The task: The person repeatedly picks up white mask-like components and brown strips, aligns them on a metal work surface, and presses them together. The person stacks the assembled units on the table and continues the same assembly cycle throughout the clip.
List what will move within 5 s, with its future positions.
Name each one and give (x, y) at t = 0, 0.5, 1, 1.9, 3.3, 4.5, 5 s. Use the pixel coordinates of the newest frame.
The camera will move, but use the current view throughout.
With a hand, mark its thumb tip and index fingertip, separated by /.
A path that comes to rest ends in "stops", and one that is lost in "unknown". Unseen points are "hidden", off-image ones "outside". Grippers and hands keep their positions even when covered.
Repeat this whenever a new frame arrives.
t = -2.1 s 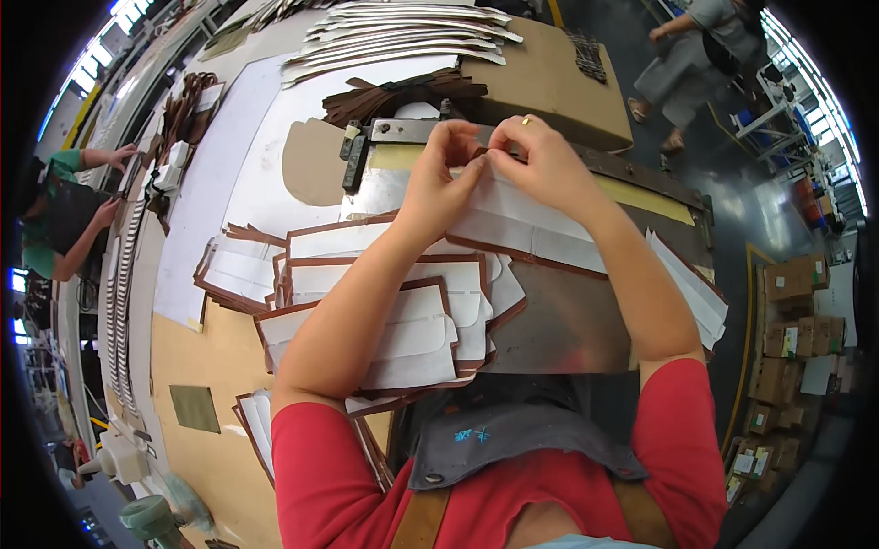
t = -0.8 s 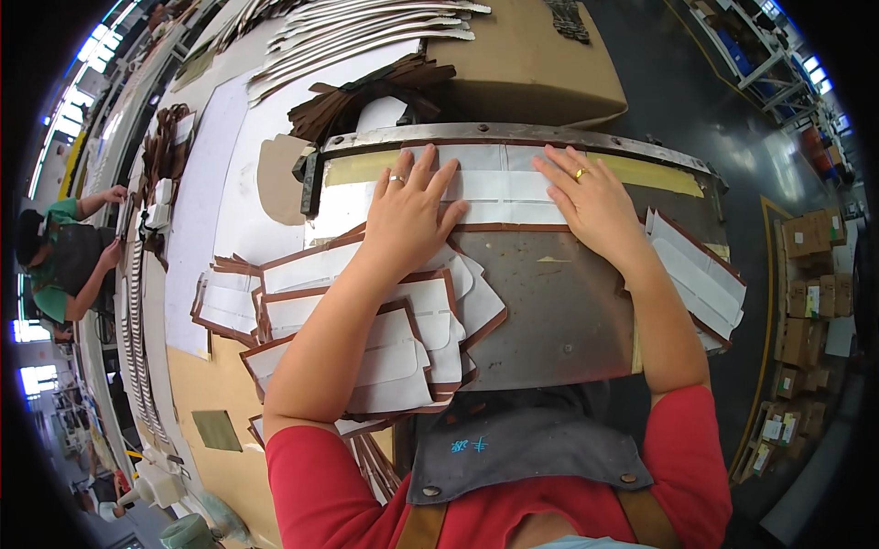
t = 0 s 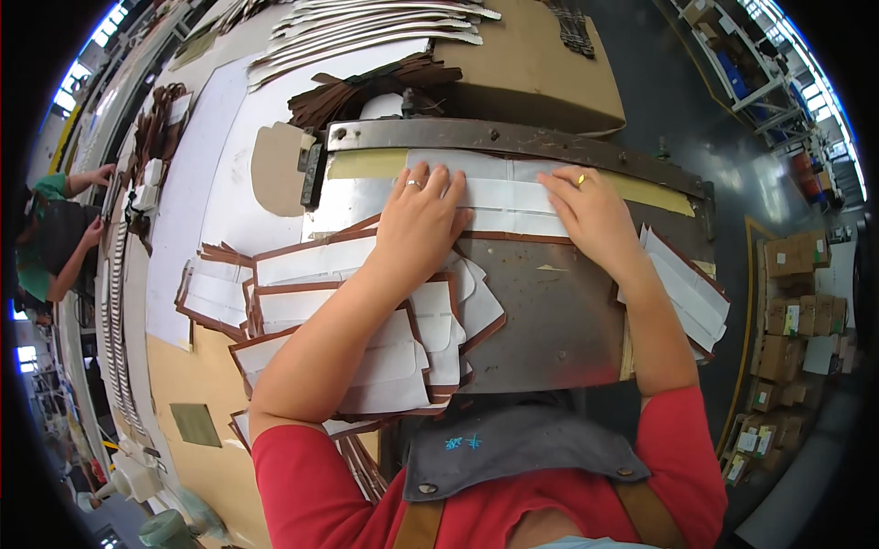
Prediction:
white panel with brown edging: (508, 196) (512, 206) (509, 201) (689, 289) stops
left hand: (465, 210)/(460, 173) (464, 197)/(446, 157) (452, 186)/(427, 147) (387, 263)/(380, 240) (450, 195)/(444, 157) (450, 201)/(458, 167) (436, 187)/(425, 144)
right hand: (553, 199)/(547, 176) (465, 174)/(453, 158) (578, 189)/(578, 180) (644, 268)/(644, 251) (567, 190)/(568, 168) (577, 211)/(575, 182) (505, 177)/(496, 152)

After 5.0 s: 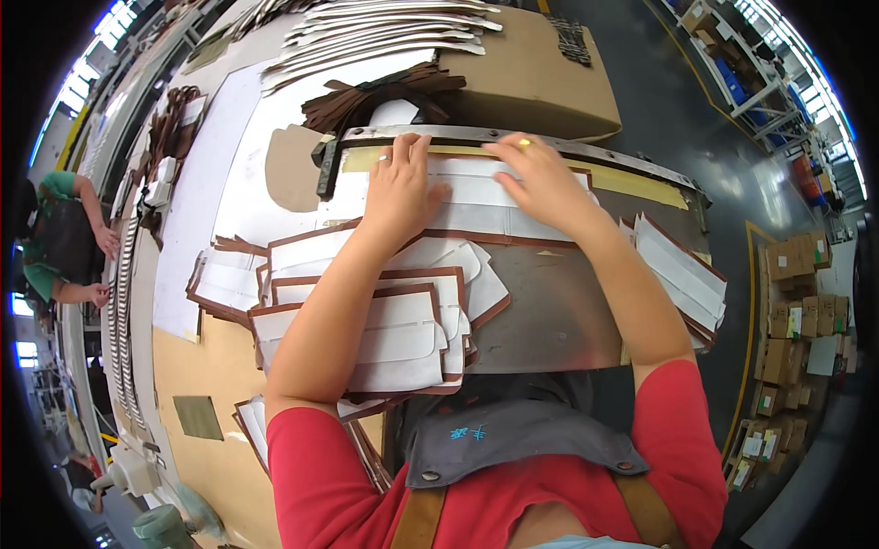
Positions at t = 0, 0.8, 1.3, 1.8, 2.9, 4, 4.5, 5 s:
white panel with brown edging: (505, 202) (510, 211) (509, 217) (518, 220) (504, 189) stops
left hand: (440, 184)/(430, 145) (437, 166)/(425, 144) (450, 152)/(447, 147) (471, 158)/(460, 152) (460, 208)/(460, 179) (470, 206)/(468, 171) (462, 186)/(435, 150) (451, 175)/(436, 150)
right hand: (504, 174)/(495, 152) (526, 185)/(528, 173) (463, 146)/(465, 148) (523, 171)/(523, 169) (563, 189)/(556, 187) (505, 167)/(492, 148) (520, 167)/(513, 157) (557, 172)/(565, 158)

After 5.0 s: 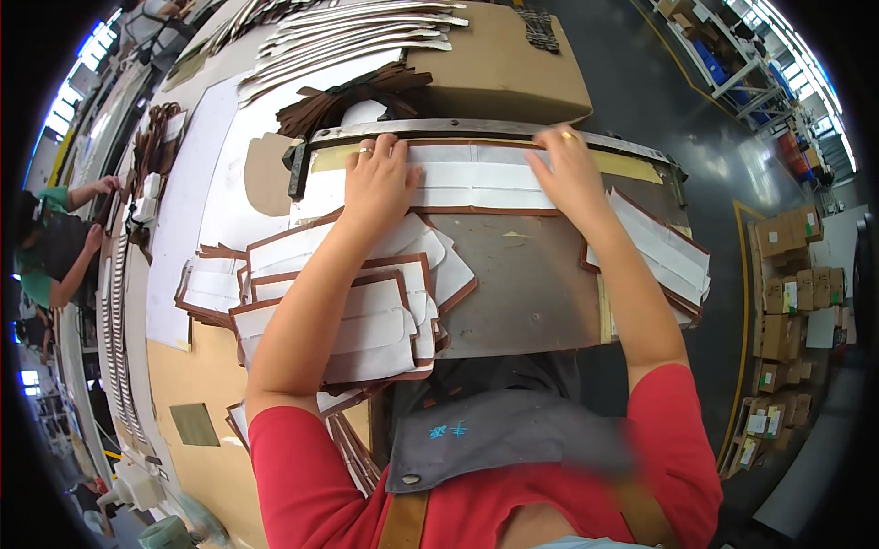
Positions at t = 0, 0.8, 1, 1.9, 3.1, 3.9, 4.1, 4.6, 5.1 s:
white panel with brown edging: (474, 177) (587, 185) (654, 237) (662, 240) stops
white panel with brown edging: hidden hidden hidden (394, 252) (459, 179) (456, 177) (455, 181) stops
white panel with brown edging: (343, 332) (343, 332) (343, 332) (373, 310) (381, 300) stops
left hand: (417, 168)/(402, 145) (329, 175)/(330, 148) (300, 223)/(302, 202) (355, 288)/(327, 239) (424, 181)/(416, 149) (419, 181)/(407, 150) (417, 183)/(405, 157) (410, 187)/(403, 164) (396, 177)/(385, 144)
right hand: (523, 156)/(531, 142) (677, 203)/(675, 201) (718, 254)/(719, 248) (478, 233)/(477, 227) (532, 140)/(537, 140) (526, 179)/(519, 157) (530, 181)/(520, 158) (536, 192)/(521, 163) (417, 158)/(406, 143)

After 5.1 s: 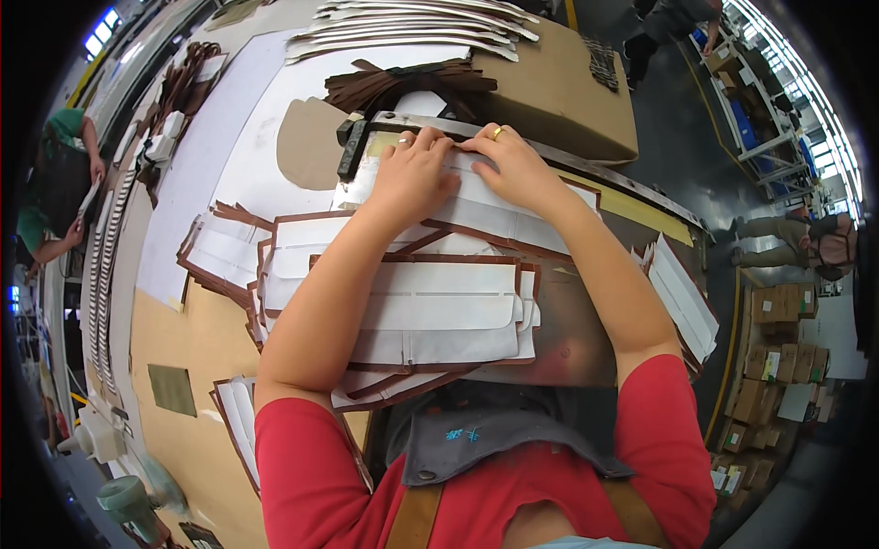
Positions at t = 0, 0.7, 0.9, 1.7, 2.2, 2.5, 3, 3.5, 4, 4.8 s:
white panel with brown edging: (511, 206) (516, 207) (519, 204) (519, 220) (531, 199) (504, 194) (516, 195) (515, 202) (512, 194) (519, 197)
left hand: (449, 180)/(446, 142) (447, 176)/(455, 149) (449, 176)/(449, 138) (469, 164)/(462, 124) (471, 163)/(469, 134) (472, 200)/(473, 168) (480, 197)/(482, 161) (476, 200)/(478, 169) (475, 200)/(476, 169) (470, 176)/(449, 145)
right hand: (477, 166)/(468, 147) (590, 215)/(589, 188) (592, 179)/(589, 157) (512, 168)/(513, 161) (582, 229)/(570, 242) (569, 211)/(566, 197) (569, 213)/(570, 189) (567, 213)/(569, 189) (501, 169)/(494, 149) (604, 195)/(608, 196)

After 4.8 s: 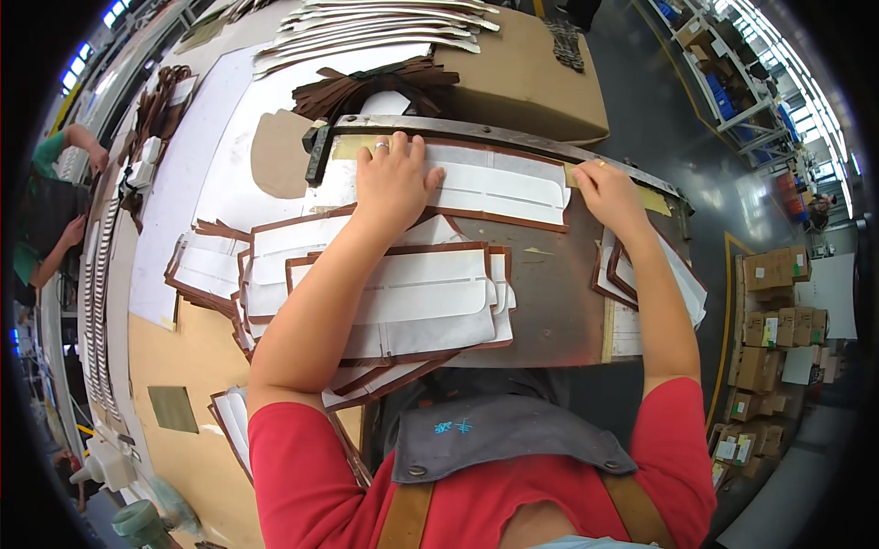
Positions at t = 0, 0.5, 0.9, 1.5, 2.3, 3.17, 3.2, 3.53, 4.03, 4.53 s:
white panel with brown edging: (488, 184) (569, 187) (652, 267) (662, 272) stops
white panel with brown edging: (394, 302) (394, 302) (394, 302) (382, 291) (499, 140) (474, 184) (473, 185) (486, 186) (495, 179) (483, 181)
left hand: (436, 169)/(414, 141) (421, 145)/(398, 125) (434, 98)/(417, 74) (461, 331)/(466, 302) (487, 376)/(481, 359) (446, 193)/(438, 157) (445, 192)/(438, 157) (441, 192)/(439, 160) (448, 185)/(446, 155) (441, 180)/(439, 155)
right hand: (573, 173)/(577, 174) (658, 215)/(658, 220) (696, 272)/(700, 264) (480, 245)/(483, 234) (579, 119)/(584, 118) (533, 196)/(535, 167) (534, 195)/(537, 167) (552, 195)/(556, 167) outside (523, 183)/(522, 152)

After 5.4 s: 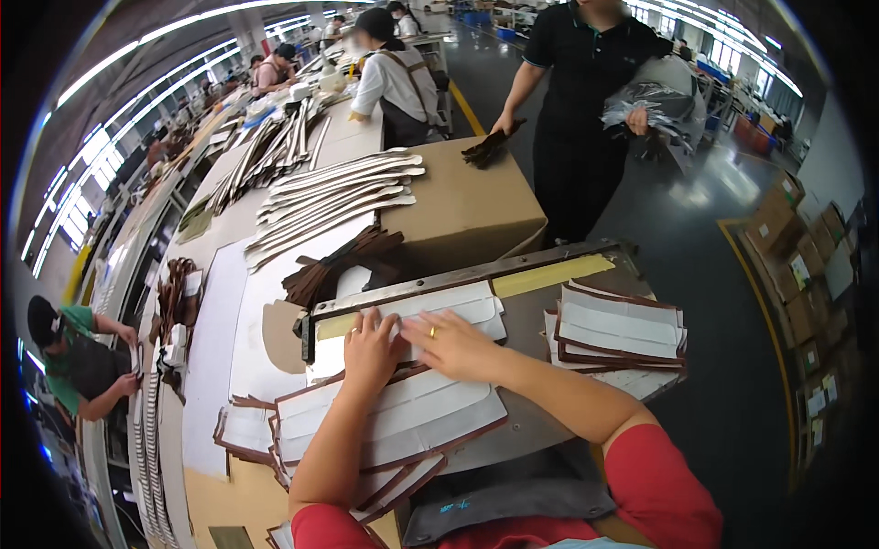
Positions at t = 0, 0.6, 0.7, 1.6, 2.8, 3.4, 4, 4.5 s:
white panel with brown edging: (437, 323) (434, 324) (435, 323) (437, 325) (434, 328) (432, 329) (432, 333) (434, 340)
left hand: (400, 337)/(394, 316) (402, 338)/(394, 318) (403, 338)/(395, 317) (402, 337)/(395, 316) (400, 337)/(396, 314) (401, 337)/(397, 314) (399, 339)/(394, 319) (383, 335)/(368, 308)
right hand: (428, 352)/(416, 326) (479, 342)/(475, 337) (483, 340)/(479, 336) (494, 337)/(491, 329) (491, 309)/(491, 291) (487, 322)/(483, 303) (488, 324)/(482, 305) (418, 319)/(407, 305)

